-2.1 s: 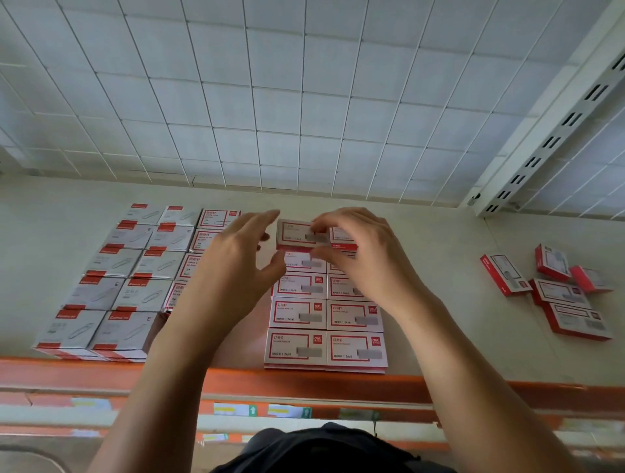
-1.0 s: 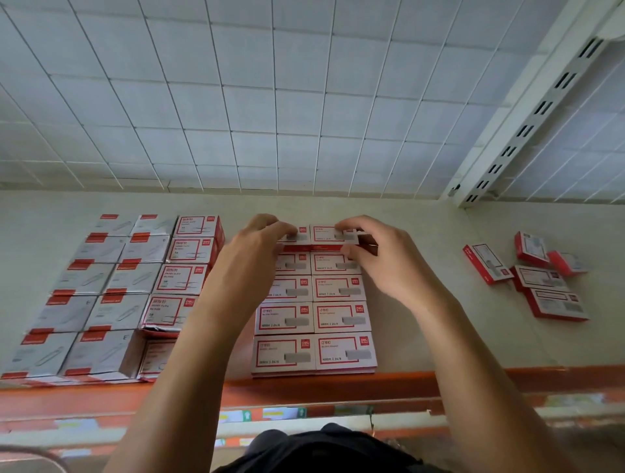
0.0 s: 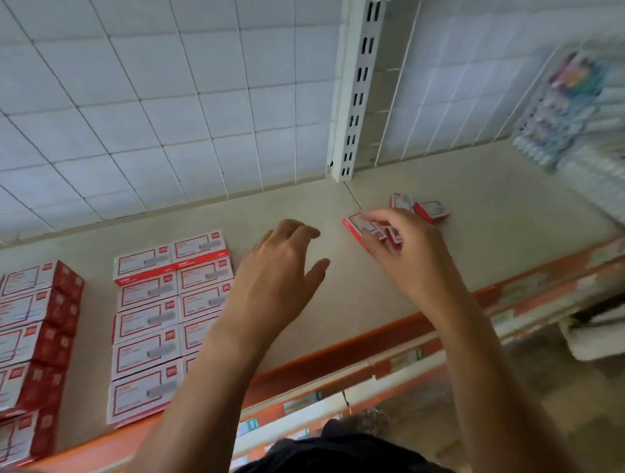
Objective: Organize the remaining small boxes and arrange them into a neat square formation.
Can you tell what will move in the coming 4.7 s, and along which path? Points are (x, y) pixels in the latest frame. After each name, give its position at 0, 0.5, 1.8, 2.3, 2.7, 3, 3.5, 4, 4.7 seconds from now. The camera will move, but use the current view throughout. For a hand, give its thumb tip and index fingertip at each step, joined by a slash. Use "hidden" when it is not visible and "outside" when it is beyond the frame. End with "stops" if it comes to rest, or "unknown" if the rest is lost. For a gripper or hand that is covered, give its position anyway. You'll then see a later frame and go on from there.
small red and white staple box: (361, 227) (375, 233) (151, 324) (128, 349) (140, 337) (140, 337) (138, 346) (134, 340) (152, 289)
small red and white staple box: (431, 211) (437, 212) (232, 271) (205, 306) (200, 301) (207, 277) (208, 271) stops
left hand: (330, 255)/(319, 225) (392, 245)/(367, 204) (174, 349)/(138, 290) (145, 371)/(122, 308) (172, 334)/(161, 287) (168, 318)/(156, 268) (123, 346)/(141, 307) (131, 356)/(137, 315) (158, 306)/(147, 259)
right hand: (363, 236)/(363, 213) (444, 224)/(439, 202) (227, 302)/(214, 259) (192, 335)/(181, 284) (195, 327)/(196, 298) (210, 298)/(206, 275) (207, 288)/(208, 264) (202, 287)/(197, 267) (197, 282)/(189, 251)

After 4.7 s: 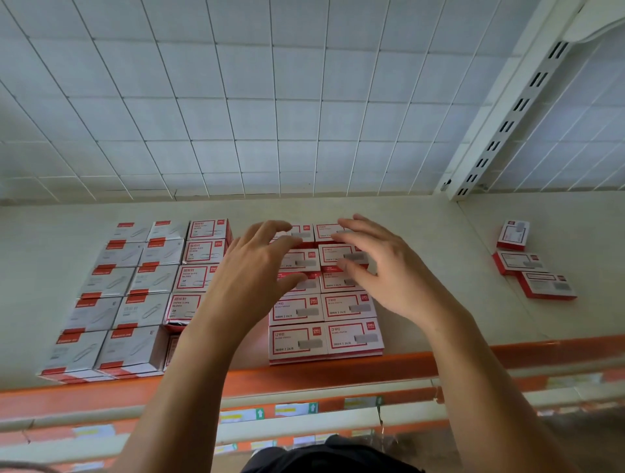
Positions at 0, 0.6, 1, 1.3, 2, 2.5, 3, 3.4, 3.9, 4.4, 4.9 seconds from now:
small red and white staple box: (520, 262) (520, 262) (520, 262) (520, 262) (520, 262) (520, 262) (523, 264) (508, 276) (347, 273) (293, 281) (288, 282)
small red and white staple box: (547, 285) (547, 285) (547, 285) (547, 285) (547, 285) (547, 286) (570, 289) (565, 272) (405, 246) (343, 257) (336, 271)
left hand: (308, 274)/(302, 233) (308, 260)/(308, 230) (304, 263)/(303, 235) (305, 263)/(307, 236) (411, 295)/(416, 271) (512, 286)/(510, 260) (532, 278)/(528, 249) (509, 288)/(511, 255) (341, 297)/(342, 254) (288, 302)/(285, 261) (309, 277)/(308, 257)
right hand: (341, 262)/(335, 234) (340, 261)/(332, 249) (341, 261)/(326, 247) (341, 262)/(327, 246) (452, 285)/(456, 262) (538, 294)/(549, 253) (578, 303)/(586, 263) (576, 287)/(583, 254) (414, 266)/(418, 232) (343, 277)/(342, 244) (336, 286)/(337, 251)

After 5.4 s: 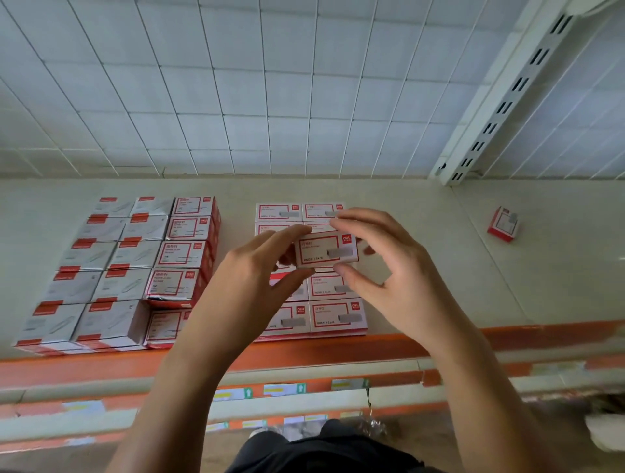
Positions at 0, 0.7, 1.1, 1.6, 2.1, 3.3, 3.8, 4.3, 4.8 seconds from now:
small red and white staple box: (326, 249) (335, 260) (332, 256) stops
small red and white staple box: (504, 223) (504, 223) (504, 223) (504, 223) (504, 223) (464, 234) (347, 267) (332, 284) (335, 280)
left hand: (310, 278)/(309, 231) (283, 284)/(281, 257) (281, 279)/(286, 256) (287, 274)/(289, 255) (426, 255)/(418, 230) (457, 259)/(446, 240) (308, 282)/(302, 263) (298, 300)/(295, 281) (310, 295)/(301, 284)
right hand: (340, 265)/(336, 222) (347, 277)/(343, 252) (341, 270)/(337, 252) (335, 269)/(328, 252) (464, 234)/(464, 216) (471, 249)/(474, 226) (357, 287)/(357, 259) (338, 302)/(341, 279) (349, 295)/(342, 275)

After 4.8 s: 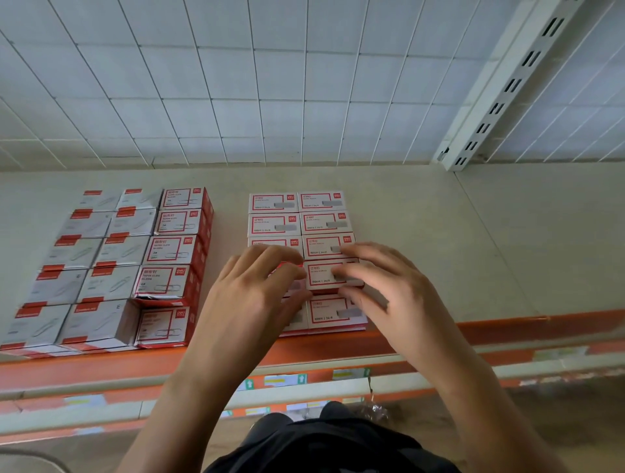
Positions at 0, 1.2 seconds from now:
left hand: (306, 289)/(296, 278) (293, 308)/(291, 301)
right hand: (347, 289)/(339, 267) (344, 295)/(332, 279)

